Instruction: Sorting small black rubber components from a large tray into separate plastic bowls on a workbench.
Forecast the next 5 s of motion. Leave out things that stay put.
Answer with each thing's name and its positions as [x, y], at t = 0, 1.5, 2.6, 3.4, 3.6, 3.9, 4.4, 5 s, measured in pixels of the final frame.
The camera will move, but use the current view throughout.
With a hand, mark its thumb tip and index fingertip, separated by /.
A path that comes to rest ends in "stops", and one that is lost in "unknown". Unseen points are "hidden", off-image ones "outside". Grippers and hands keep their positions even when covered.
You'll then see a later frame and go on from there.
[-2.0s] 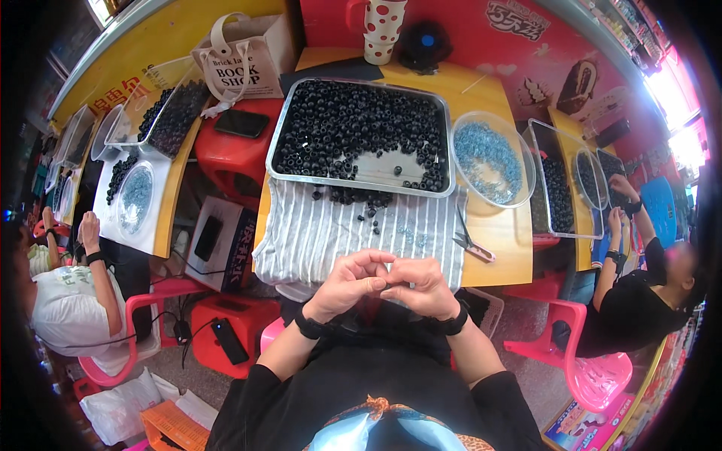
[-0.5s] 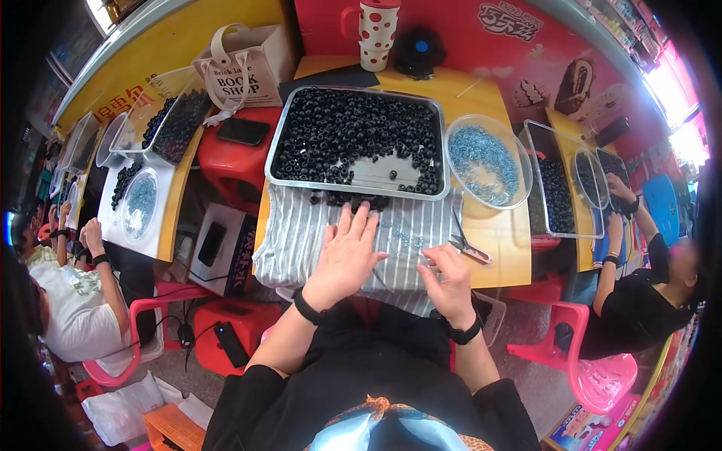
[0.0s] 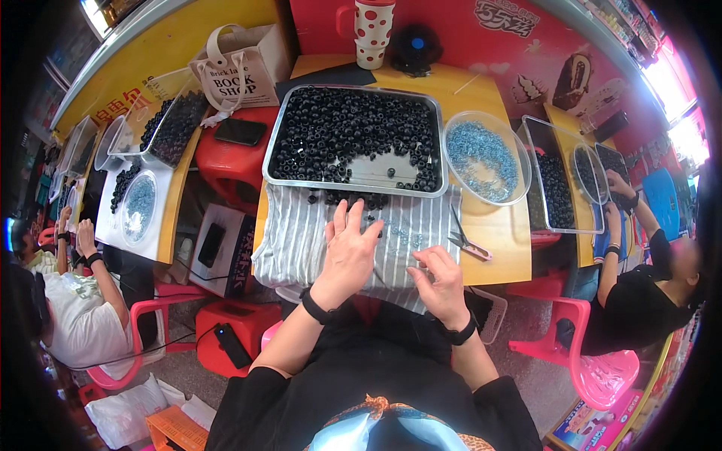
small black rubber ring: hidden [362, 254] [381, 268] [366, 262] [367, 257] [373, 259] [377, 264] [374, 272]
left hand: [371, 242]/[377, 226] [360, 259]/[367, 250] [374, 269]/[383, 260] [360, 265]/[371, 255] [359, 259]/[369, 248] [364, 260]/[374, 250] [370, 267]/[380, 256] [370, 271]/[378, 239]
right hand: [413, 272]/[417, 258] [403, 271]/[402, 269] [390, 274]/[392, 272] [390, 265]/[389, 259] [387, 257]/[384, 249] [386, 265]/[389, 262] [379, 271]/[384, 268] [375, 282]/[372, 266]

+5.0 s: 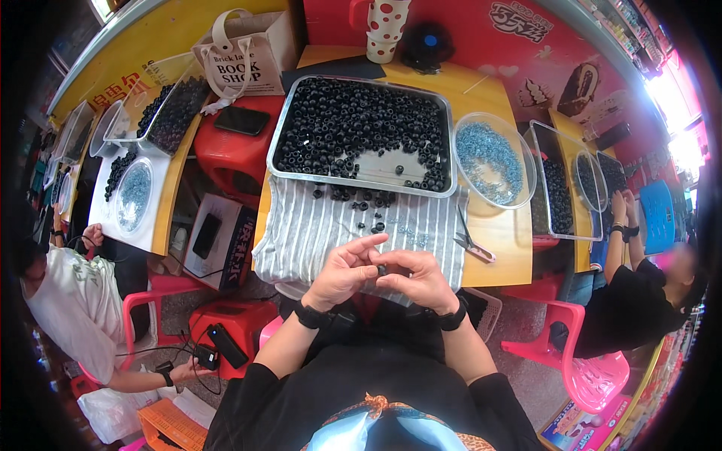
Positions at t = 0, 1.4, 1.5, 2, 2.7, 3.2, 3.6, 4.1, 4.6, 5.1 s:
small black rubber ring: hidden hidden hidden [392, 249] [391, 266] [388, 270] [379, 261] [367, 250] [376, 253] [378, 256]
left hand: [376, 270]/[385, 237] [379, 234]/[384, 227] [384, 239]/[390, 232] [389, 255]/[395, 244] [393, 276]/[391, 260] [389, 278]/[390, 264] [378, 281]/[382, 273] [357, 249]/[364, 239] [368, 254]/[376, 242] [371, 259]/[379, 247]
right hand: [380, 281]/[379, 265] [421, 251]/[423, 243] [417, 251]/[419, 243] [413, 262]/[416, 259] [403, 270]/[403, 264] [398, 273]/[400, 269] [388, 275]/[393, 274] [377, 241]/[382, 240] [386, 260]/[387, 256] [382, 263]/[385, 259]

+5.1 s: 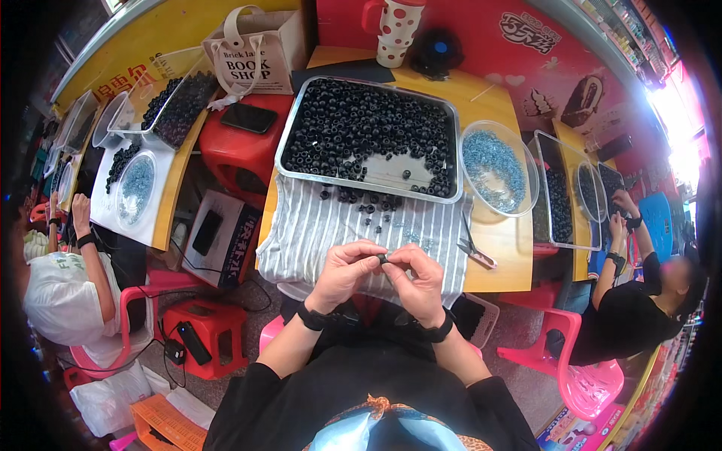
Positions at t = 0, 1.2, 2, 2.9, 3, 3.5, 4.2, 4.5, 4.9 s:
small black rubber ring: [382, 259] [377, 275] hidden hidden hidden hidden hidden hidden hidden
small black rubber ring: hidden hidden hidden [384, 245] [384, 252] [387, 258] [387, 261] [381, 254] [379, 252]
right hand: [386, 266]/[389, 262] [382, 284]/[376, 271] [537, 209]/[541, 195] [388, 252]/[394, 245] [390, 260]/[394, 256] [397, 263]/[396, 259] [415, 261]/[415, 261] [416, 255]/[416, 253] [407, 235]/[412, 232]

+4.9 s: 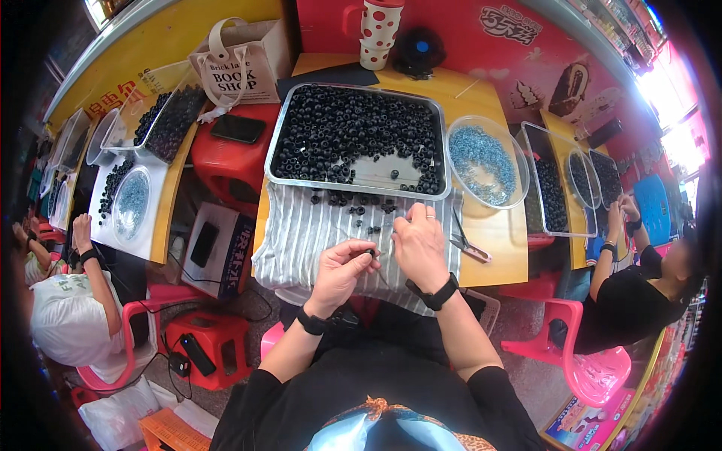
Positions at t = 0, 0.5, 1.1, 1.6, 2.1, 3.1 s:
small black rubber ring: [371, 253] [371, 258] [370, 260] [372, 257] [375, 259] [374, 279]
left hand: [367, 258]/[373, 244] [366, 262]/[370, 251] [365, 264]/[368, 254] [366, 261]/[372, 250] [369, 263]/[374, 251] [371, 275]/[381, 245]
right hand: [399, 235]/[403, 231] [379, 263]/[384, 256] [381, 266]/[379, 262] [395, 263]/[400, 259] [386, 269]/[384, 264] [379, 280]/[371, 272]

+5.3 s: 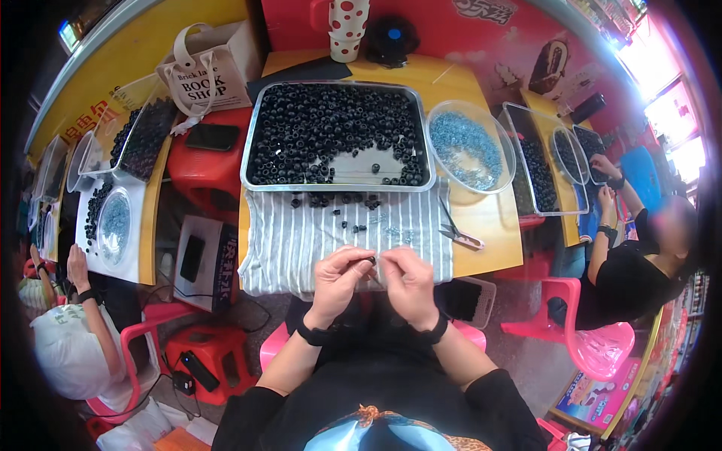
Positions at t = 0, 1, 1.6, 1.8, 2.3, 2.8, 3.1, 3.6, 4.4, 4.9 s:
small black rubber ring: [371, 260] [363, 257] [369, 264] [368, 267] [356, 255] [360, 257] [363, 259] [363, 267] hidden hidden
left hand: [367, 265]/[372, 255] [358, 262]/[363, 250] [363, 269]/[370, 259] [362, 272]/[369, 261] [348, 259]/[355, 245] [355, 261]/[359, 248] [358, 262]/[362, 250] [358, 268]/[358, 233] [360, 268]/[369, 240] [344, 255]/[351, 244]
right hand: [389, 259]/[384, 256] [396, 246]/[397, 241] [375, 271]/[383, 265] [371, 274]/[381, 268] [367, 233]/[367, 227] [376, 263]/[371, 256] [372, 264]/[370, 259] [370, 274]/[361, 256] [469, 224]/[469, 213] [409, 231]/[392, 212]

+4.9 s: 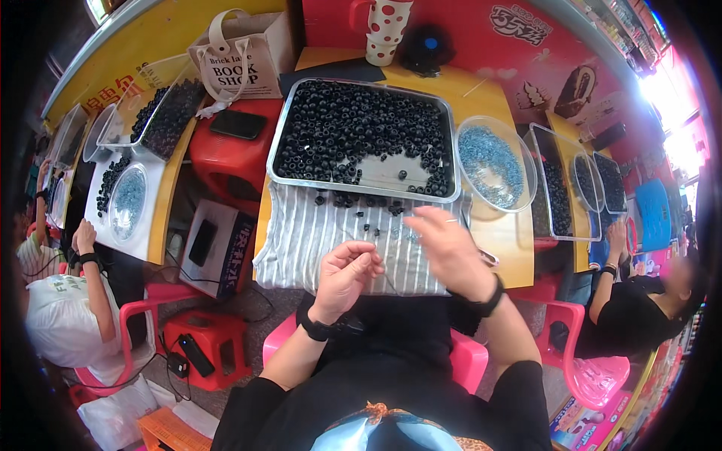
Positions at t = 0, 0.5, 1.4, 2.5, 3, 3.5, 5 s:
small black rubber ring: hidden hidden [395, 273] [380, 259] [382, 262] stops
left hand: [364, 258]/[372, 247] [368, 258]/[373, 247] [384, 275]/[394, 260] [371, 259]/[382, 249] [376, 264]/[387, 254] [370, 265]/[382, 252] [376, 267]/[386, 257]
right hand: [431, 240]/[417, 220] [404, 249]/[391, 227] [395, 282]/[399, 274] [407, 249]/[410, 247] [391, 267]/[392, 265] [397, 247]/[403, 243] [388, 272]/[390, 269]

